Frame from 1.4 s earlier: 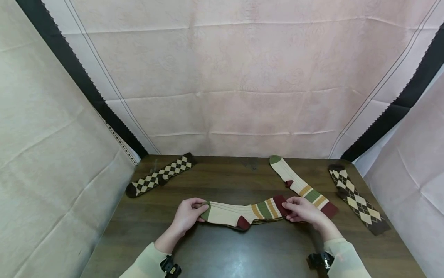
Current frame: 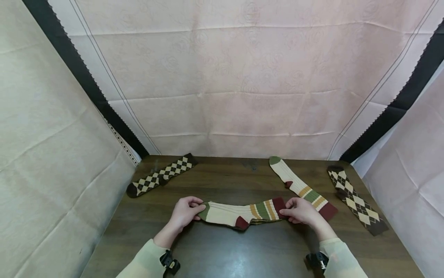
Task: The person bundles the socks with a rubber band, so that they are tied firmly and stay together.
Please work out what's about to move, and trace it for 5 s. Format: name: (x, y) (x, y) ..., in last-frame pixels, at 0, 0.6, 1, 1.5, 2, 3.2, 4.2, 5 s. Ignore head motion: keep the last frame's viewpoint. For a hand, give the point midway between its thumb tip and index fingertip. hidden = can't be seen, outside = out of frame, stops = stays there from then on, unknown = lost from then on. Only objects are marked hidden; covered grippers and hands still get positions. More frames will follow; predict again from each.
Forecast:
cream striped sock with green toe and maroon cuff: (297, 184) (297, 184) (297, 184) (297, 184) (297, 184) (295, 185) (279, 186) (259, 187)
left hand: (203, 205) (203, 205) (203, 206) (202, 205) (199, 201) (195, 197) (198, 197) (216, 192)
right hand: (282, 211) (282, 211) (281, 211) (281, 212) (284, 194) (285, 178) (268, 185) (252, 184)

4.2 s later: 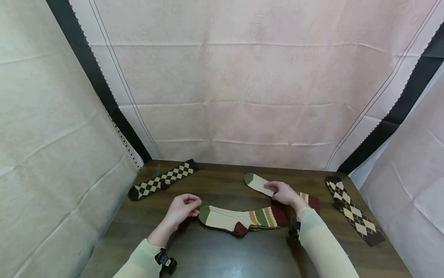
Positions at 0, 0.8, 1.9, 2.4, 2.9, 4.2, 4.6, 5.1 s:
cream striped sock with green toe and maroon cuff: (278, 192) (259, 192) stops
left hand: (199, 201) (217, 197) (224, 184) stops
right hand: (267, 192) (252, 190) (292, 191) (293, 195) (293, 195) (292, 193) stops

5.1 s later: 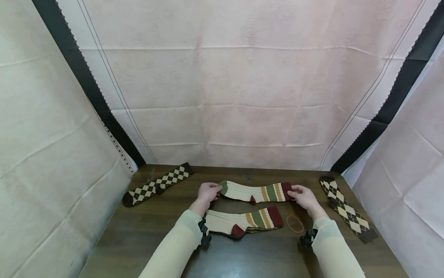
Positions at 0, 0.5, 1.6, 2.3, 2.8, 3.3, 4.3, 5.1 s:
cream striped sock with green toe and maroon cuff: (255, 193) (254, 193) (250, 189) (246, 203) (242, 210) (240, 217) stops
left hand: (219, 186) (218, 186) (213, 181) (205, 191) (200, 199) (198, 207) (197, 211) (195, 214)
right hand: (287, 191) (287, 190) (286, 183) (282, 192) (281, 199) (277, 204) (274, 210) (275, 214)

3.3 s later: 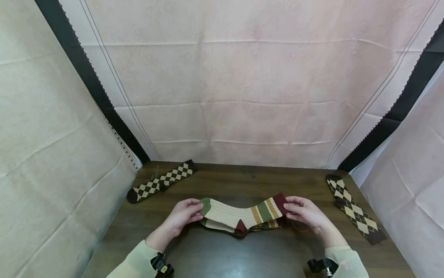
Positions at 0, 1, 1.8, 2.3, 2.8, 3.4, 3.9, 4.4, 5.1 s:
cream striped sock with green toe and maroon cuff: (243, 216) (241, 216) (240, 216) (240, 216) (240, 216) (240, 216) (236, 216) (229, 217) (229, 217)
left hand: (201, 205) (200, 209) (199, 212) (199, 212) (201, 213) (201, 211) (197, 208) (163, 193) (134, 191)
right hand: (282, 203) (279, 209) (279, 214) (280, 213) (280, 213) (279, 212) (278, 206) (256, 187) (226, 189)

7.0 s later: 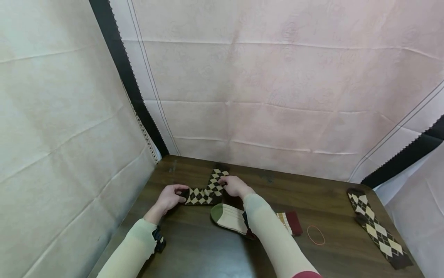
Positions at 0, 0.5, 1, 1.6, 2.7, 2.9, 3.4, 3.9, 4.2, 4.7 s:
brown and cream argyle sock: (212, 193) (218, 191) (221, 192) (223, 193) (223, 192) (224, 192) (229, 187) (235, 184) (240, 188) (248, 193)
left hand: (185, 194) (186, 191) (189, 186) (190, 186) (190, 185) (190, 184) (193, 177) (198, 174) (203, 177) (209, 180)
right hand: (219, 185) (234, 188) (240, 195) (254, 184) (257, 189) (256, 187) (262, 181) (271, 181) (277, 185) (288, 190)

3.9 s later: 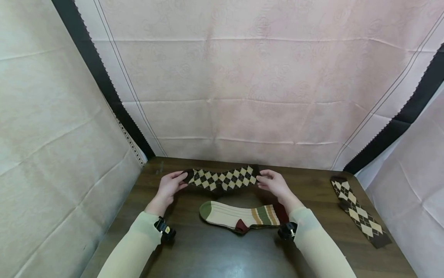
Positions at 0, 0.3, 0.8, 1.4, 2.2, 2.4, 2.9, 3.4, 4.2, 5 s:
brown and cream argyle sock: (221, 181) (226, 185) (234, 189) (244, 204) (245, 211) stops
left hand: (185, 173) (189, 177) (195, 179) (205, 193) (207, 200) (207, 200) (207, 201) (206, 204) stops
right hand: (257, 175) (263, 179) (273, 183) (285, 197) (285, 203) (284, 204) (282, 207) (282, 210) stops

